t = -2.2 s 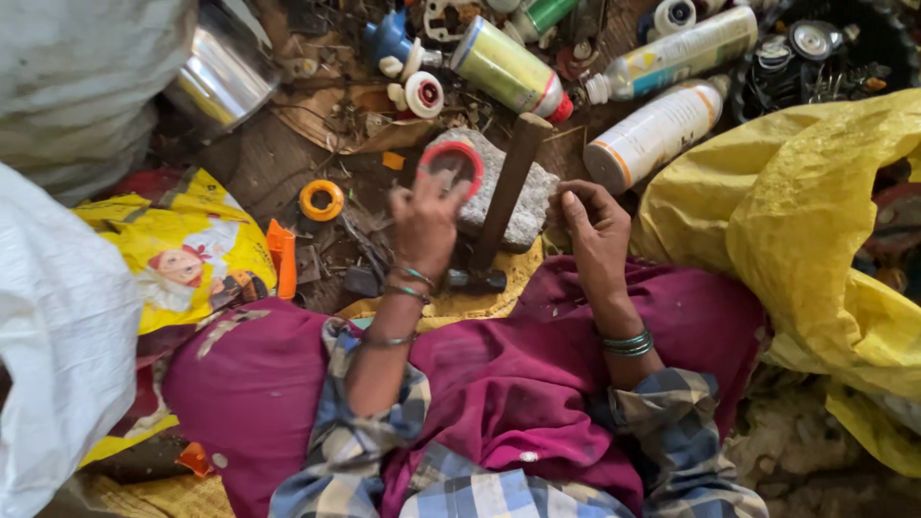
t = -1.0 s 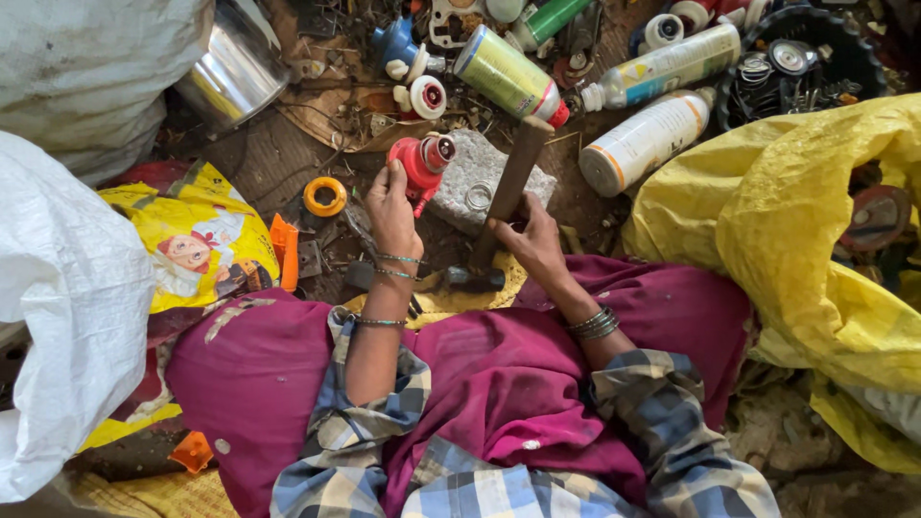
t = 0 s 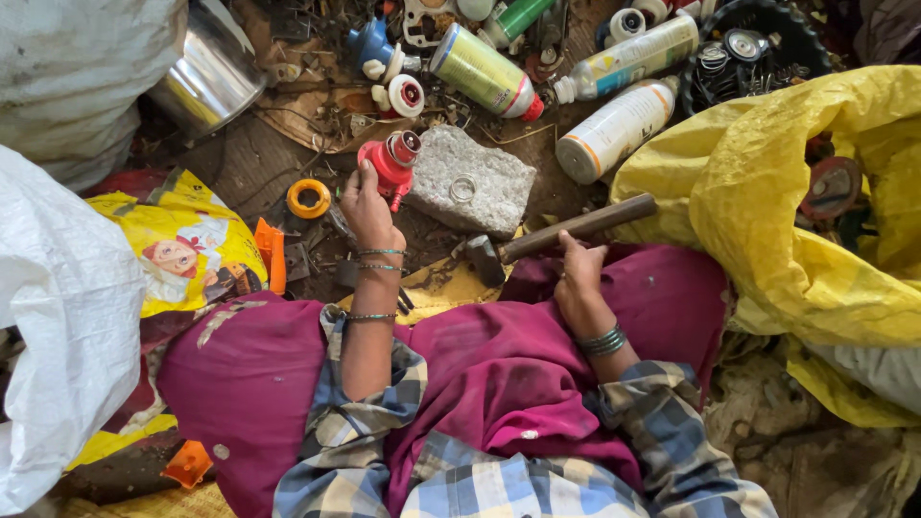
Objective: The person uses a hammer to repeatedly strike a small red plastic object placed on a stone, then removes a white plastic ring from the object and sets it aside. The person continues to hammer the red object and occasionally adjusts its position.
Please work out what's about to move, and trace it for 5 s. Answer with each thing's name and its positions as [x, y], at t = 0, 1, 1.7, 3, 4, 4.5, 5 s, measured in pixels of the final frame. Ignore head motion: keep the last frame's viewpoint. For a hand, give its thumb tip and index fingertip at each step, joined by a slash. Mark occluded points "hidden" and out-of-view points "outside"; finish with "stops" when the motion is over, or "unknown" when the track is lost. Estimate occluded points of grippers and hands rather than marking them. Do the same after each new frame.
left hand: [361, 163]/[379, 158] [356, 167]/[372, 161] [365, 167]/[377, 159] [375, 163]/[389, 163] [380, 163]/[393, 164] [382, 161]/[397, 163] [382, 171]/[391, 179]
right hand: [563, 234]/[583, 231] [555, 179]/[559, 181] [552, 179]/[552, 182] [538, 157]/[531, 160] [464, 177]/[486, 177] [478, 174]/[486, 171] [538, 166]/[537, 154]

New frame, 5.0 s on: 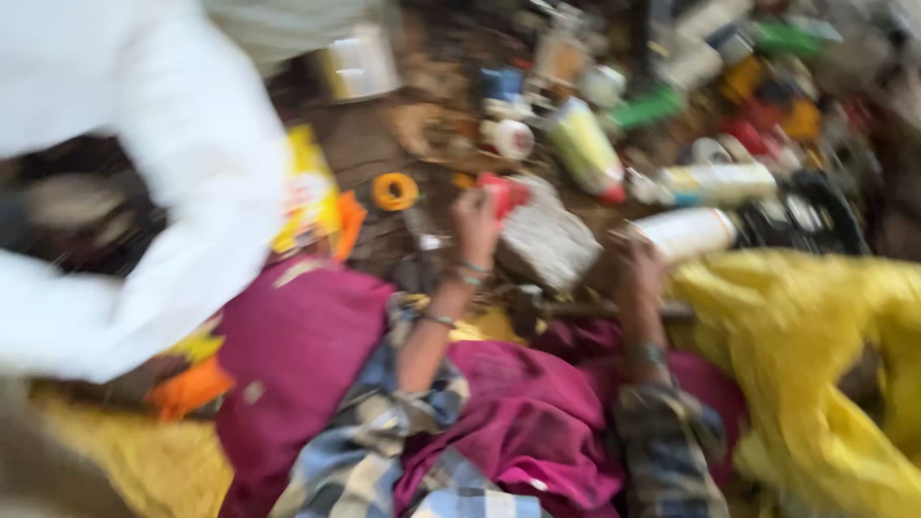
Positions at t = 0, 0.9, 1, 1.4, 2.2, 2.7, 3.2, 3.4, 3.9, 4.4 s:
red plastic regulator housing: [499, 194] [519, 197] [522, 199] [554, 213] [556, 224] [569, 236] [570, 233] [570, 232] [564, 239] [561, 237]
left hand: [491, 187]/[492, 197] [513, 194]/[509, 194] [517, 194]/[510, 193] [542, 243]/[554, 228] [547, 232]/[543, 221] [567, 250]/[570, 235] [572, 249]/[574, 232] [568, 245]/[569, 230] [565, 243]/[561, 231] [557, 231]/[552, 221]
right hand: [620, 238]/[622, 227] [480, 265]/[475, 238] [546, 271]/[541, 253] [636, 256]/[638, 251] [588, 257]/[590, 242] [584, 255]/[575, 240] [584, 252]/[573, 243] [583, 252]/[574, 242] [573, 252]/[568, 243] [560, 255]/[570, 240]

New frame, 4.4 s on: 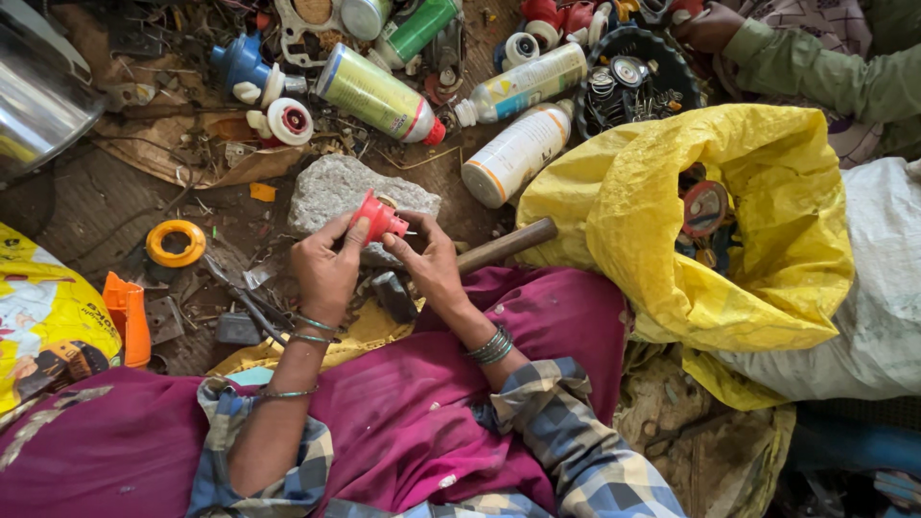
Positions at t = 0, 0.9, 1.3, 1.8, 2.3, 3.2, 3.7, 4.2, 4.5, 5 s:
red plastic regulator housing: [377, 220] [375, 222] [395, 219] [407, 218] [340, 205] [360, 197] [369, 200] [369, 204] [367, 213] [365, 224]
left hand: [365, 219]/[357, 209] [359, 219]/[353, 211] [384, 228]/[382, 212] [403, 245]/[384, 202] [327, 206]/[325, 199] [354, 230]/[356, 202] [353, 211]/[339, 190] [356, 215]/[343, 195] stops
right hand: [386, 238]/[395, 215] [399, 231]/[398, 224] [429, 214]/[415, 211] [444, 205]/[423, 214] [442, 209]/[424, 218] [443, 214]/[435, 220] [396, 241]/[407, 198] [387, 238]/[400, 208] [379, 248]/[397, 216] [376, 256]/[389, 231]

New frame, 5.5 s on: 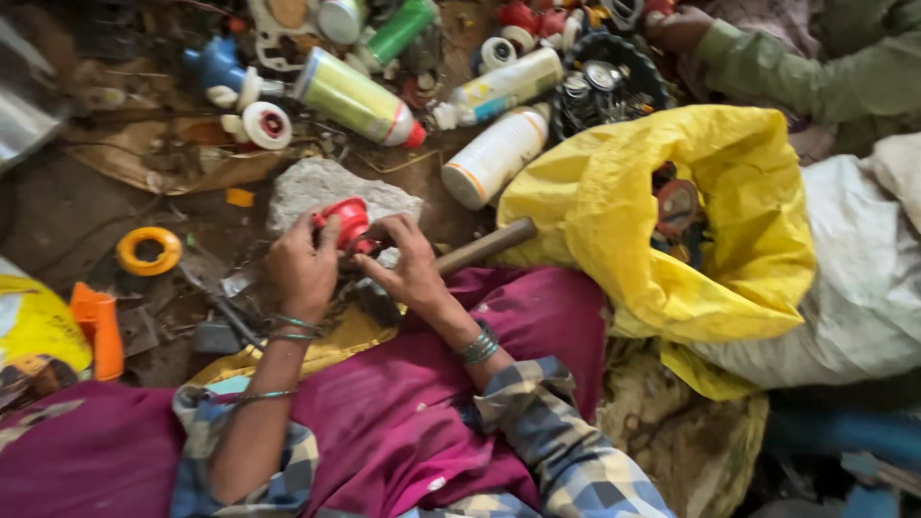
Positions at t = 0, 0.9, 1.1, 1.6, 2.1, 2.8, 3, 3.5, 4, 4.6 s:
red plastic regulator housing: [347, 224] [352, 230] [356, 232] [361, 231] [359, 231] [354, 226] [369, 215] [367, 217] [358, 222] [359, 224]
left hand: [338, 217]/[329, 211] [355, 226]/[338, 207] [362, 232]/[346, 207] [369, 234]/[351, 212] [361, 224]/[346, 222] [357, 225]/[344, 219] [363, 230]/[355, 214] [349, 216]/[353, 209] [336, 214]/[355, 217] [338, 222]/[347, 207]
right hand: [361, 258]/[372, 231] [358, 263]/[376, 233] [359, 266]/[380, 232] [362, 261]/[389, 232] [359, 261]/[384, 226] [360, 260]/[379, 221] [367, 245]/[384, 215] [384, 238]/[376, 223] [357, 256]/[374, 224] [366, 250]/[372, 215]

